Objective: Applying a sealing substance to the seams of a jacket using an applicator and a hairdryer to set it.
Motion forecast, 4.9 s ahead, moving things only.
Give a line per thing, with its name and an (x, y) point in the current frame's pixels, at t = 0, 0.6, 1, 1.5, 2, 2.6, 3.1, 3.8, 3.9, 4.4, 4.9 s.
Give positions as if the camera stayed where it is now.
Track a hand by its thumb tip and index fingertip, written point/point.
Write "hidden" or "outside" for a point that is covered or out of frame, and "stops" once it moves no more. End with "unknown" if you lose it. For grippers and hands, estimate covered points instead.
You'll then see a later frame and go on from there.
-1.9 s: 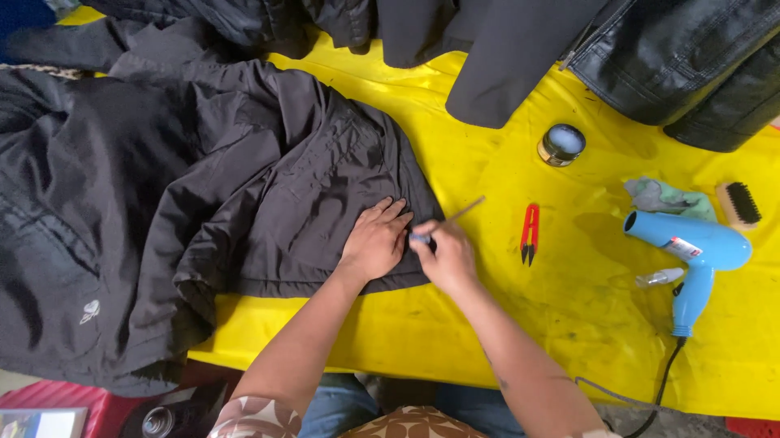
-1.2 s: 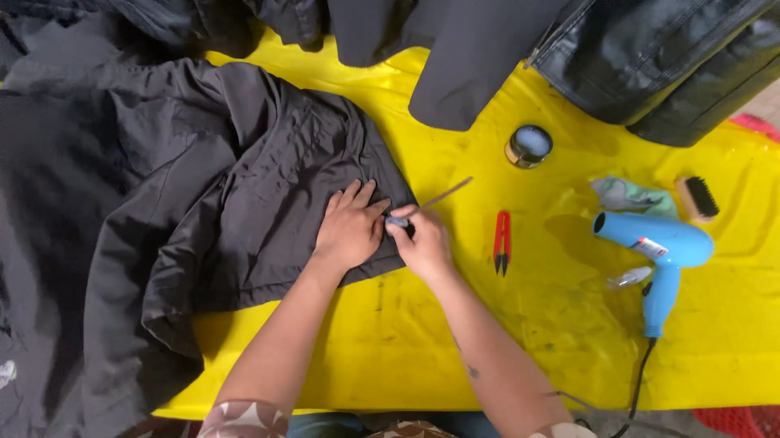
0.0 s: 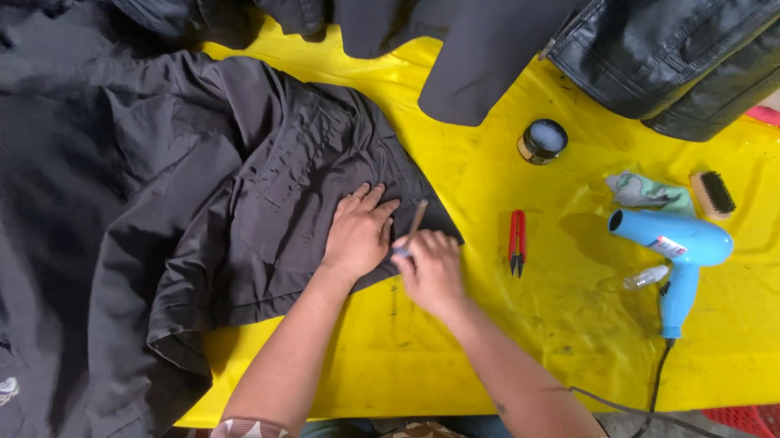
thin applicator stick with blue cloth tip: (412, 231) (478, 191) (457, 196) (492, 185) (491, 193) (467, 229) (433, 256) (488, 217) (465, 245) (427, 262) (435, 252)
left hand: (389, 221)/(396, 203) (395, 221)/(397, 199) (402, 226)/(399, 201) (403, 227)/(399, 202) (408, 233)/(401, 202) (405, 239)/(402, 206) (405, 235)/(403, 206) (403, 229)/(402, 206) stops
right hand: (393, 257)/(399, 245) (442, 222)/(451, 211) (425, 228)/(430, 222) (455, 217)/(463, 210) (449, 222)/(458, 214) (419, 251)/(425, 245) (405, 266)/(407, 259) (450, 236)/(458, 226) (422, 253)/(425, 246) (405, 265)/(409, 257) (404, 263)/(407, 255)

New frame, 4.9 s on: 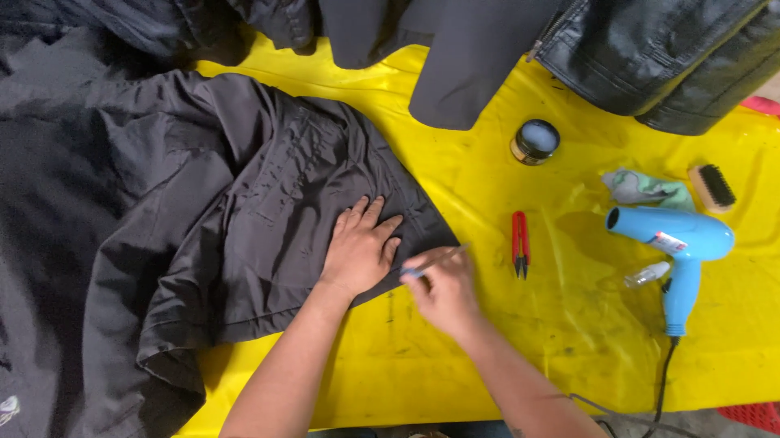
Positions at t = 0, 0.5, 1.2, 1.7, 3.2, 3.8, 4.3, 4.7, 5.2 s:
thin applicator stick with blue cloth tip: (433, 262) (459, 239) (463, 254) (446, 265) (444, 208) (474, 192) (465, 232) (426, 205) (443, 247)
dark gray fabric jacket with heart logo: (158, 229) (158, 229) (158, 229) (158, 229) (158, 233) (154, 235) (149, 247) stops
left hand: (398, 239)/(399, 219) (397, 241)/(398, 220) (396, 241)/(398, 221) (396, 241)/(398, 222) (404, 252)/(402, 225) (406, 277)/(399, 238) (416, 274)/(391, 219) (415, 284)/(384, 217) (411, 282)/(377, 215)
right hand: (402, 275)/(405, 266) (422, 258)/(427, 252) (415, 266)/(420, 260) (397, 280)/(405, 272) (413, 235)/(421, 227) (430, 216)/(443, 211) (431, 239)/(437, 226) (394, 230)/(401, 218) (407, 267)/(415, 253)

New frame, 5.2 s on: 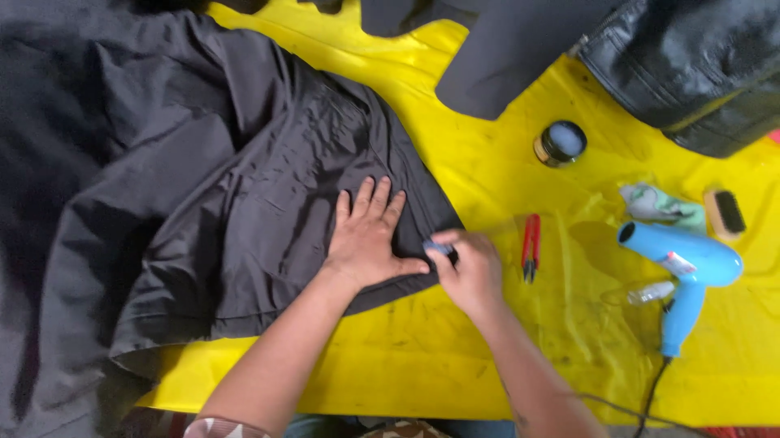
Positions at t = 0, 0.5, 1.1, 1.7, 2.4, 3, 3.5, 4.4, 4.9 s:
thin applicator stick with blue cloth tip: (466, 238) (461, 213) (450, 206) (452, 198) (465, 213) (471, 204) (463, 192) (489, 220) (488, 267)
left hand: (430, 271)/(400, 196) (432, 270)/(402, 196) (432, 269)/(402, 197) (436, 276)/(409, 205) (437, 277)/(413, 207) (436, 277)/(412, 207) (433, 272)/(415, 208) (409, 245)/(394, 197) (412, 274)/(412, 228)
right hand: (425, 254)/(435, 241) (417, 238)/(427, 225) (411, 223)/(423, 211) (415, 223)/(422, 213) (416, 230)/(427, 226) (415, 227)/(424, 216) (414, 221)/(422, 208) (430, 246)/(436, 233) (419, 267)/(425, 255)

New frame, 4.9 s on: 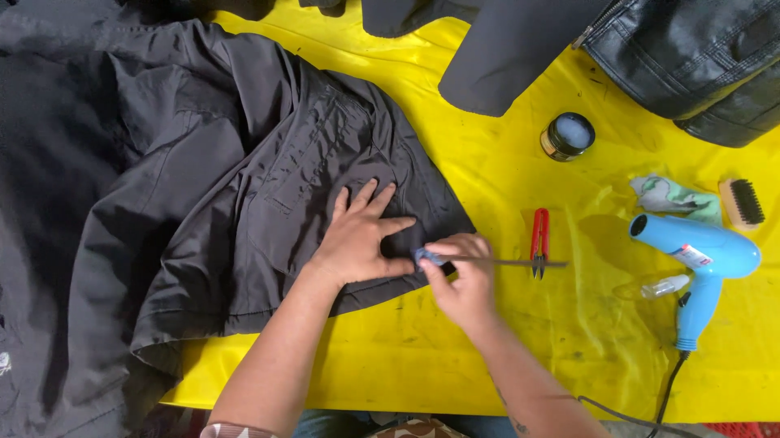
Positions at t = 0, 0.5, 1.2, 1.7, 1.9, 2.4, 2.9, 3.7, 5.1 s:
thin applicator stick with blue cloth tip: (490, 260) (459, 203) (462, 243) (436, 217) (456, 215) (484, 230) (476, 225) (427, 199) (427, 207)
left hand: (415, 269)/(414, 224) (420, 277)/(407, 206) (424, 281)/(413, 208) (421, 288)/(415, 213) (418, 284)/(412, 210) (422, 286)/(416, 217) (409, 239)/(414, 218) (416, 273)/(406, 213) (410, 284)/(399, 201)
right hand: (421, 262)/(427, 250) (410, 229)/(417, 216) (415, 248)/(424, 238) (410, 233)/(418, 222) (411, 225)/(420, 216) (426, 233)/(435, 224) (420, 231)/(430, 222) (406, 227)/(409, 216) (396, 215)/(404, 206)

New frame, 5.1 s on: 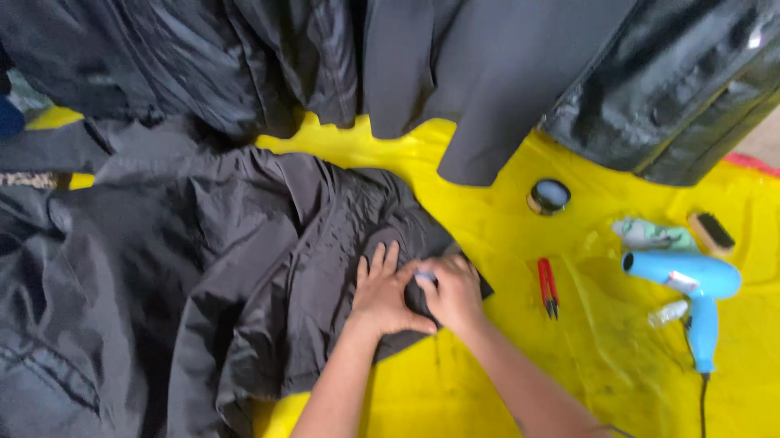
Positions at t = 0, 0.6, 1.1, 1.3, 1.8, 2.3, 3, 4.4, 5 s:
thin applicator stick with blue cloth tip: (441, 268) (437, 256) (446, 280) (444, 270) (448, 257) (523, 305) (512, 315) (534, 297) (513, 278)
dark gray fabric jacket with heart logo: (225, 290) (225, 290) (225, 290) (225, 290) (225, 290) (225, 290) (233, 300) (259, 281) (273, 283)
left hand: (439, 333)/(418, 265) (433, 331)/(413, 261) (435, 333)/(418, 264) (434, 333)/(417, 265) (435, 337)/(418, 267) (421, 290)/(410, 261) (403, 302)/(393, 285) (447, 319)/(446, 296) (465, 324)/(460, 298)
right hand: (417, 278)/(422, 269) (413, 274)/(419, 265) (419, 296)/(425, 285) (419, 290)/(421, 279) (425, 282)/(431, 272) (476, 330)/(477, 319) (470, 346)/(474, 334) (482, 327)/(482, 320) (491, 284)/(493, 282)

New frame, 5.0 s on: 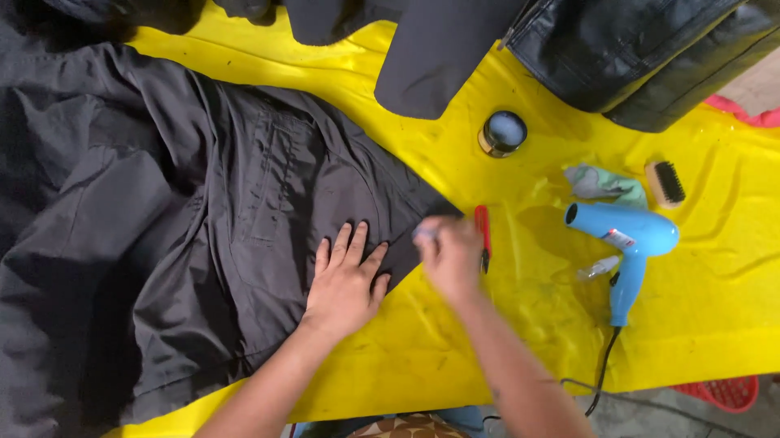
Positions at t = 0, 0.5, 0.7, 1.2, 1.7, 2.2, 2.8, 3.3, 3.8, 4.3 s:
thin applicator stick with blue cloth tip: (444, 227) (434, 235) (454, 213) (449, 216) (464, 198) (448, 190) (427, 201) (457, 293) (461, 286) (395, 250)
dark gray fabric jacket with heart logo: (144, 231) (145, 231) (145, 231) (145, 231) (145, 231) (145, 231) (145, 231) (121, 236) (111, 246) (109, 226)
left hand: (384, 277)/(383, 247) (377, 278)/(376, 239) (376, 279)/(376, 240) (376, 276)/(376, 238) (384, 276)/(386, 248) (381, 280)/(385, 251) (386, 283)/(386, 253) (334, 324)/(324, 272) (328, 298)/(313, 269) (370, 296)/(357, 225)
right hand: (419, 233)/(422, 230) (404, 237)/(413, 233) (414, 225)/(420, 219) (426, 218)/(427, 216) (432, 213)/(438, 208) (411, 217)/(421, 205) (405, 207)/(411, 202) (404, 299)/(407, 289) (404, 303)/(405, 291) (364, 266)/(371, 260)

